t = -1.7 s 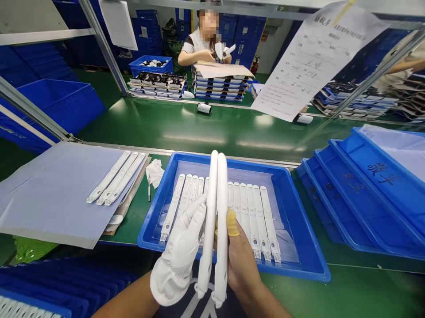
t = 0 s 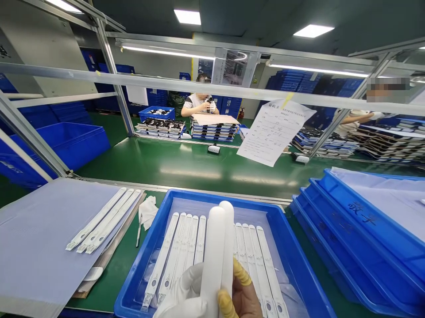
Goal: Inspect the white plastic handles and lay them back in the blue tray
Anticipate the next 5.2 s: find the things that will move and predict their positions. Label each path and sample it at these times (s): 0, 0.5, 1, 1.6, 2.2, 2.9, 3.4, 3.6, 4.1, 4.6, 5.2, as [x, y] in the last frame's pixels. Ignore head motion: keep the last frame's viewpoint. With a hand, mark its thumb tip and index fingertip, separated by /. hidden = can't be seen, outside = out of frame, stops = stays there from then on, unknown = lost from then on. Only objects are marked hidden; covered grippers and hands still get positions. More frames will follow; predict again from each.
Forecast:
white plastic handle: [212, 269] [210, 277] [207, 285] [207, 294] [235, 312] [217, 304] [205, 210] [204, 211] stops
white plastic handle: hidden hidden [221, 284] [273, 261] hidden hidden [278, 276] stops

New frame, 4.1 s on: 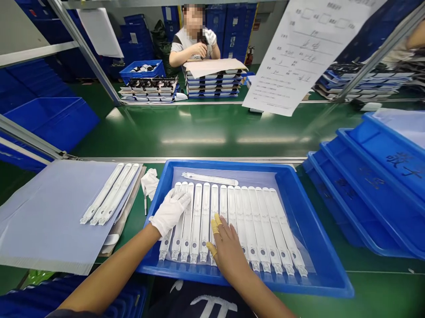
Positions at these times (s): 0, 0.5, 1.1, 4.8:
left hand: [181, 203]/[191, 200] [200, 205]/[210, 203] [226, 220]/[233, 220] [281, 249]/[281, 240]
right hand: [209, 238]/[209, 225] [195, 240]/[203, 223] [223, 244]/[223, 241] [362, 282]/[355, 269]

